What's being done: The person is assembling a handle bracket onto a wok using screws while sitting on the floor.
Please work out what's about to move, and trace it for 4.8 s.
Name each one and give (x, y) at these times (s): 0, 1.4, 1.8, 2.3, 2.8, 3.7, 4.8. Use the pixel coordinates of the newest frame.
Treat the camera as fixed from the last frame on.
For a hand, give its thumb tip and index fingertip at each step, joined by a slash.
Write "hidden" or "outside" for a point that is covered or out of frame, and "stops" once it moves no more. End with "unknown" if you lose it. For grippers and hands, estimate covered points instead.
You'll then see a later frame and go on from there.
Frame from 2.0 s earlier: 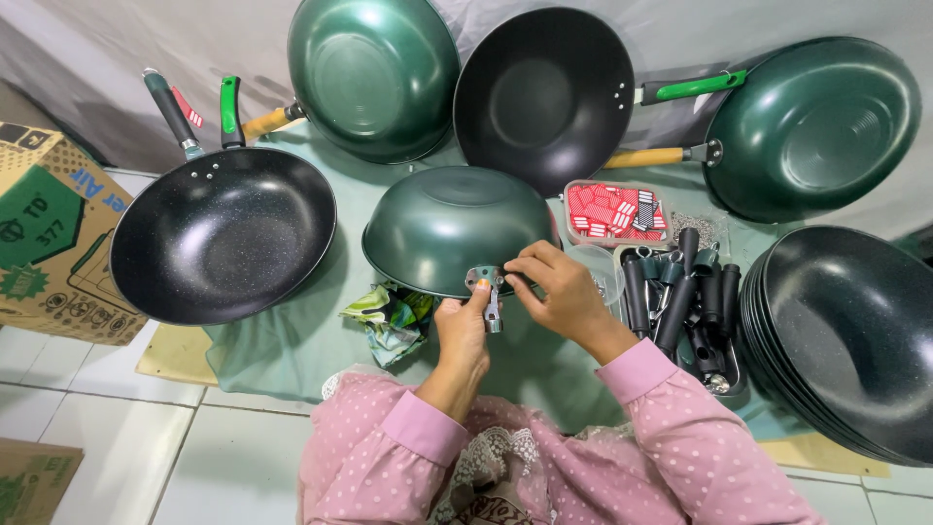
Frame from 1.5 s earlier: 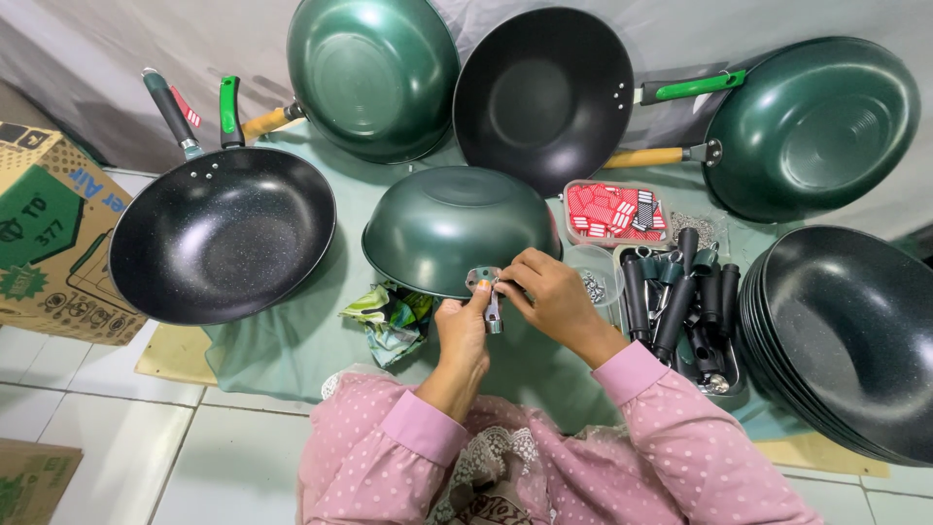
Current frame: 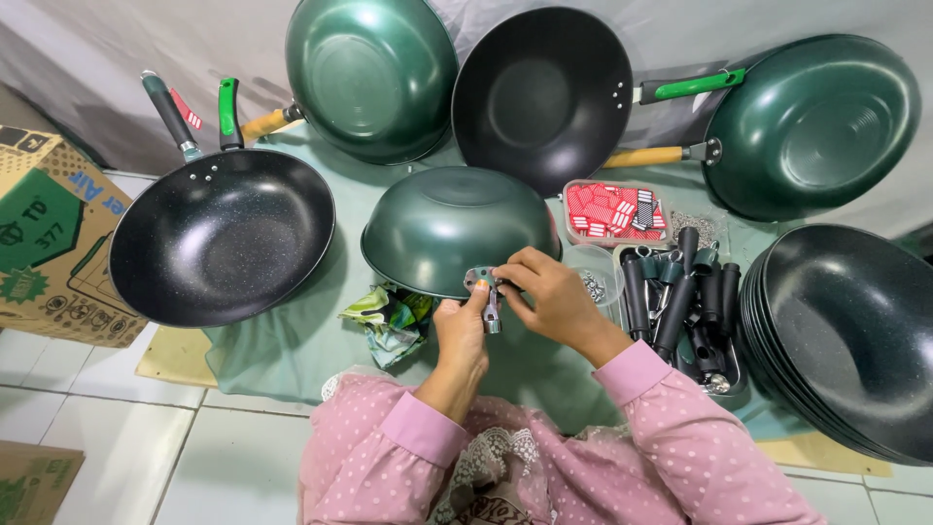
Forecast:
right hand: (502, 285)/(498, 278) (501, 278)/(504, 281) (512, 267)/(511, 266) (502, 279)/(502, 280) (512, 271)/(510, 268) (500, 280)/(505, 281) (502, 280)/(506, 279)

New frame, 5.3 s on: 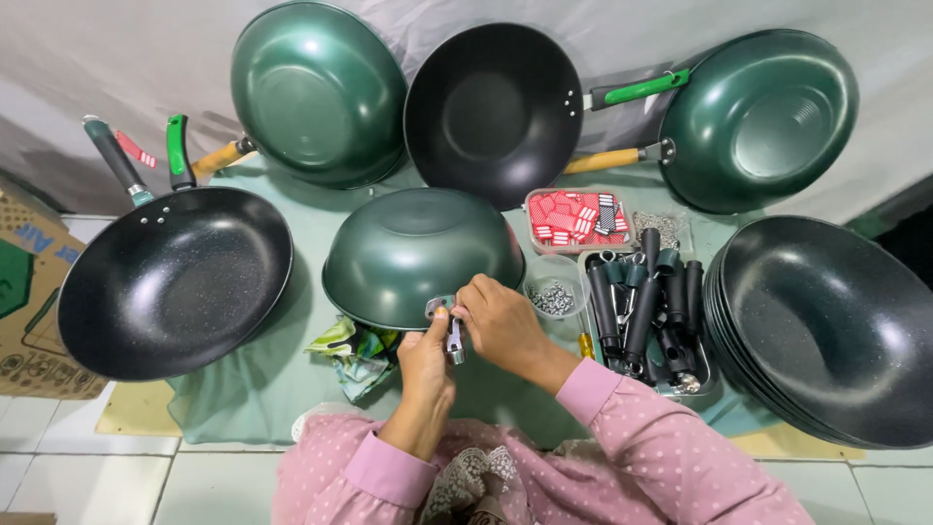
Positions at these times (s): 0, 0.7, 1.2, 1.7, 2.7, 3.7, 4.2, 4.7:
right hand: (452, 307)/(467, 311) (558, 243)/(558, 236) (554, 279)/(551, 278) (553, 279)/(547, 280) (561, 271)/(555, 263) (436, 356)/(454, 348) (473, 382)/(485, 372) (491, 399)/(499, 389)

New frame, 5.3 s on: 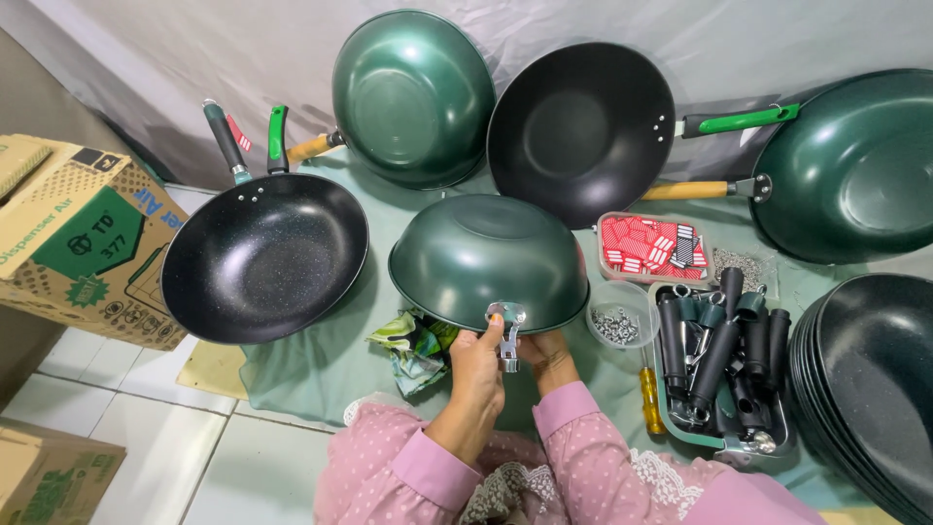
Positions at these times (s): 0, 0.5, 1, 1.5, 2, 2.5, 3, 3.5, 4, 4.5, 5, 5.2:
small metal nut: hidden hidden hidden hidden hidden hidden hidden (621, 288) (585, 275) (508, 311) stops
right hand: (545, 424)/(551, 414) (482, 358)/(489, 353) (521, 372)/(526, 368) (636, 314)/(628, 309) (617, 338)/(618, 327) (610, 316)/(610, 314) (608, 318)/(609, 319) (630, 307)/(636, 304) (588, 287)/(588, 271) (513, 317)/(508, 309) (515, 316)/(510, 315) (515, 315)/(513, 317)

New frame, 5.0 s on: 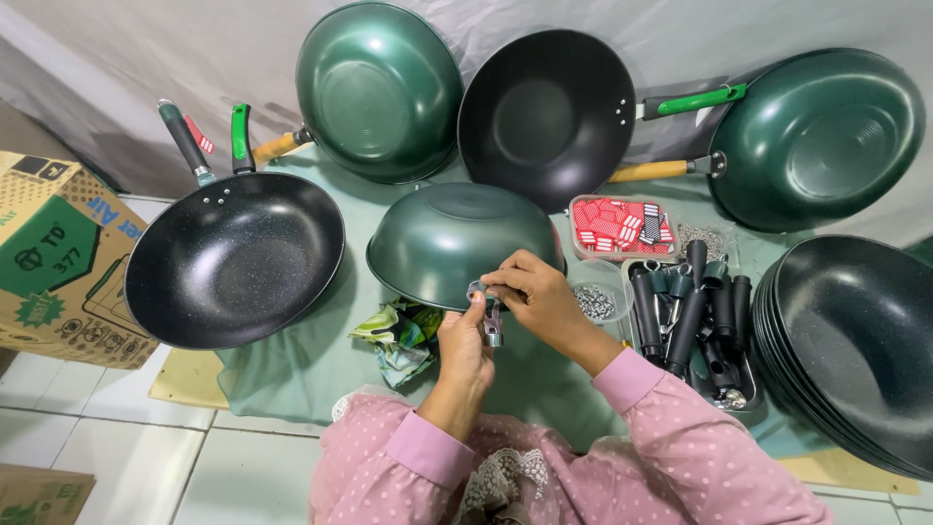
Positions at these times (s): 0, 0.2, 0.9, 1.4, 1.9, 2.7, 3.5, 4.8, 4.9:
left hand: (477, 295)/(474, 293) (477, 296)/(474, 293) (477, 293)/(476, 299) (476, 290)/(473, 301) (475, 292)/(472, 312) (471, 296)/(471, 310) (473, 297)/(472, 303) (483, 302)/(478, 298) (481, 303)/(478, 298)
right hand: (489, 286)/(484, 285) (489, 285)/(488, 287) (491, 286)/(493, 284) (492, 291)/(489, 281) (492, 287)/(495, 288) (494, 287)/(492, 285) (500, 274)/(503, 275) (508, 268)/(509, 270) (498, 279)/(498, 278)

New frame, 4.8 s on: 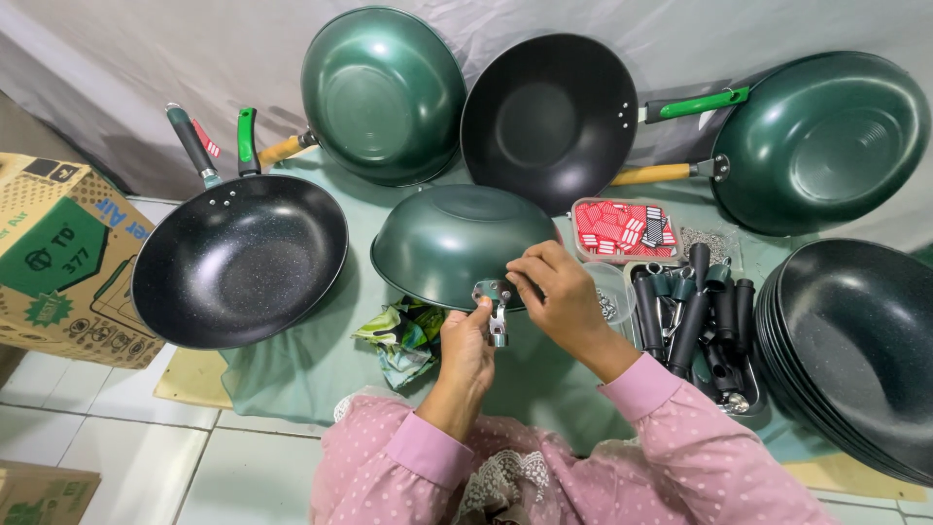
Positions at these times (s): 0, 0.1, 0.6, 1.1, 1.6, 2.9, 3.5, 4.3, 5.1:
left hand: (485, 304)/(481, 299) (483, 304)/(481, 300) (477, 302)/(479, 301) (474, 300)/(478, 300) stops
right hand: (510, 270)/(511, 271) (500, 280)/(500, 279) (491, 285)/(498, 287) (508, 294)/(509, 288) (498, 313)/(513, 312) (491, 281)/(497, 282) (506, 269)/(506, 271) (498, 270)/(504, 272) (494, 278)/(497, 280)

